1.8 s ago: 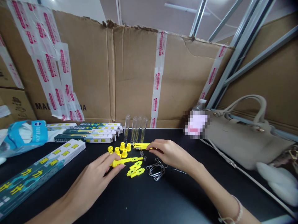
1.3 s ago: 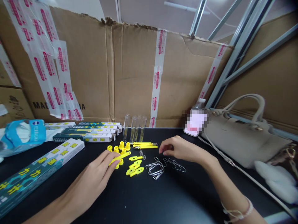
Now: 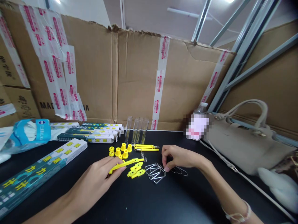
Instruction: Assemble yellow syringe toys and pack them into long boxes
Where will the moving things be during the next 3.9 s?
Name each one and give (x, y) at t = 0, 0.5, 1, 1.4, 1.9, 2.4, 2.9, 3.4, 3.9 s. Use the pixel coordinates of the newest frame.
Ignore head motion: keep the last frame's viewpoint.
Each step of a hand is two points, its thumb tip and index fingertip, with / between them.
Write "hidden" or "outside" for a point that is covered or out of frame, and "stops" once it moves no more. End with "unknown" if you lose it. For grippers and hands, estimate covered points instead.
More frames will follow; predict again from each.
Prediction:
yellow plunger rod with collar: (125, 164) (125, 165) (125, 165) (123, 166) (123, 165) (124, 163) (120, 168) (112, 163) (122, 171)
metal wire hook: hidden (157, 163) (153, 156) (134, 161) (136, 158) (134, 158) (130, 161) (126, 164) (121, 178)
left hand: (124, 166)/(125, 167) (122, 167)/(124, 167) (122, 168)/(125, 166) (121, 168)/(126, 167) (119, 168)/(125, 166) (116, 167)/(123, 171) (122, 169)/(122, 171) (112, 162)/(117, 168) (113, 170)/(120, 181)
right hand: (165, 171)/(164, 168) (163, 161)/(161, 163) (158, 159)/(156, 159) (133, 164)/(137, 165) (133, 159)/(138, 161) (132, 160)/(136, 157) (135, 167)/(128, 168) (132, 167)/(126, 163) (131, 175)/(125, 177)

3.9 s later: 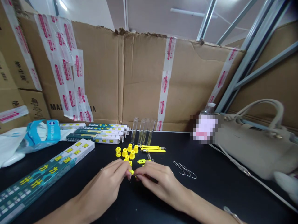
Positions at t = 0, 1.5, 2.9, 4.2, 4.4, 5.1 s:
yellow plunger rod with collar: (131, 172) (137, 184) (124, 165) (119, 180) (119, 179) (117, 183)
metal wire hook: (131, 179) (136, 194) (137, 197) hidden hidden (105, 196)
left hand: (122, 171)/(129, 182) (125, 182)/(131, 197) (124, 149)/(124, 149) (134, 159)/(132, 169) (134, 158)/(131, 168) (134, 160)/(133, 170)
right hand: (140, 176)/(134, 178) (145, 174)/(141, 186) (134, 199)/(132, 187) (164, 143)/(163, 145) (162, 144)/(163, 150) (165, 148)/(155, 144)

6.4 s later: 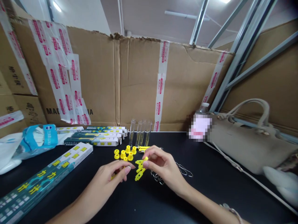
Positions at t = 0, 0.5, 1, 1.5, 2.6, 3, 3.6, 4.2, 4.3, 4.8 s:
yellow plunger rod with collar: hidden (113, 191) (124, 170) (124, 169) (115, 168) (117, 171) (119, 175) (117, 177) stops
metal wire hook: hidden (98, 218) (97, 218) (94, 216) (93, 219) (90, 223) outside outside hidden hidden
flat yellow slotted piece: (145, 161) (141, 163) (142, 162) (144, 164) (142, 164) (139, 163) (135, 171) (134, 173) stops
left hand: (131, 167)/(134, 169) (131, 162)/(130, 165) (129, 162)/(127, 162) (127, 162)/(127, 161) (129, 167)/(126, 167) (131, 169)/(127, 171) (129, 171)/(126, 173) (124, 171)/(126, 173) stops
right hand: (143, 163)/(145, 161) (145, 158)/(144, 158) (145, 158)/(144, 158) (148, 157)/(144, 158) (146, 158)/(143, 159) (142, 165)/(144, 165) (138, 177)/(139, 177) (138, 178)/(139, 181) (137, 180)/(138, 183) (136, 178)/(139, 180)

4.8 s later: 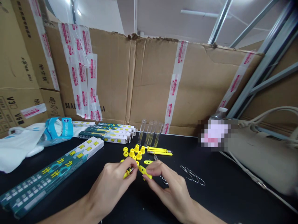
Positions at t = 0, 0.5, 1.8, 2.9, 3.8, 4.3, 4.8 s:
yellow plunger rod with collar: (127, 174) hidden (132, 164) (128, 170) stops
metal wire hook: hidden hidden (103, 214) hidden (94, 185) hidden hidden
flat yellow slotted piece: (144, 172) (144, 172) (146, 164) (145, 172) (149, 166) (145, 161) (145, 162)
left hand: (134, 168)/(136, 170) (137, 170)/(139, 171) (139, 162)/(132, 164) (139, 164)/(140, 167) (143, 170)/(142, 170) (139, 165)/(139, 170) (139, 165)/(138, 171)
right hand: (147, 177)/(150, 179) (146, 175)/(151, 179) (150, 169)/(146, 165) (141, 178)/(141, 172) (147, 165)/(146, 164) (160, 155)/(153, 152) (160, 162)/(158, 163)

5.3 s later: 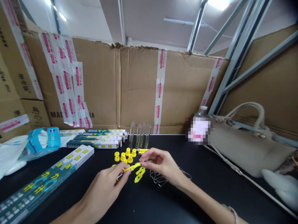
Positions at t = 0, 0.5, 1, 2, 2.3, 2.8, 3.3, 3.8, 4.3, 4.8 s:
flat yellow slotted piece: (135, 166) (135, 166) (135, 167) (135, 168) (135, 169) (132, 163) (131, 162) (134, 162) (139, 162) (139, 162)
clear plastic tube: (148, 137) (148, 137) (148, 137) (148, 137) (149, 134) (149, 145) (150, 148) (141, 157) (143, 156) (141, 158)
left hand: (127, 170)/(129, 176) (128, 171)/(127, 179) (128, 171)/(129, 178) (128, 170)/(129, 177) (129, 171)/(130, 176) (127, 168)/(127, 173) (126, 167)/(127, 174) (122, 169)/(124, 158) (127, 174)/(126, 157) (130, 182)/(131, 166)
right hand: (143, 165)/(144, 159) (141, 166)/(142, 161) (139, 168)/(139, 161) (146, 142)/(150, 134) (146, 143)/(148, 142) (157, 146)/(154, 143) (161, 143)/(156, 141) (153, 152)/(146, 149) (152, 150)/(155, 140) (149, 151)/(151, 140)

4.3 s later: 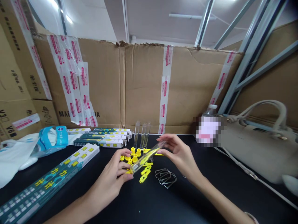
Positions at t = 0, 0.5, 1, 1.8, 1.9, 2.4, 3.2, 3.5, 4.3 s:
yellow plunger rod with collar: (129, 172) (128, 178) (122, 177) (128, 158) (129, 160) (126, 161) stops
metal wire hook: hidden hidden (117, 209) (127, 186) (128, 188) hidden hidden hidden (132, 182)
flat yellow slotted piece: (144, 162) (144, 162) (126, 139) (116, 128) (116, 128) (109, 131) (104, 135) (108, 134) (105, 135)
clear plastic tube: (148, 157) (146, 158) (124, 135) (120, 143) (122, 146) (118, 148) stops
left hand: (132, 173)/(131, 156) (135, 182)/(136, 165) (130, 159)/(128, 148) (133, 162)/(133, 152) (135, 166)/(135, 155) (133, 162)/(133, 159) (129, 157)/(130, 156) (131, 158)/(132, 157) (132, 159)/(130, 151)
right hand: (158, 150)/(161, 140) (155, 151)/(157, 140) (122, 189)/(125, 164) (127, 172)/(127, 184) (127, 172)/(127, 187) (130, 170)/(126, 180) (128, 173)/(129, 179) (129, 173)/(127, 177) (130, 170)/(130, 172)

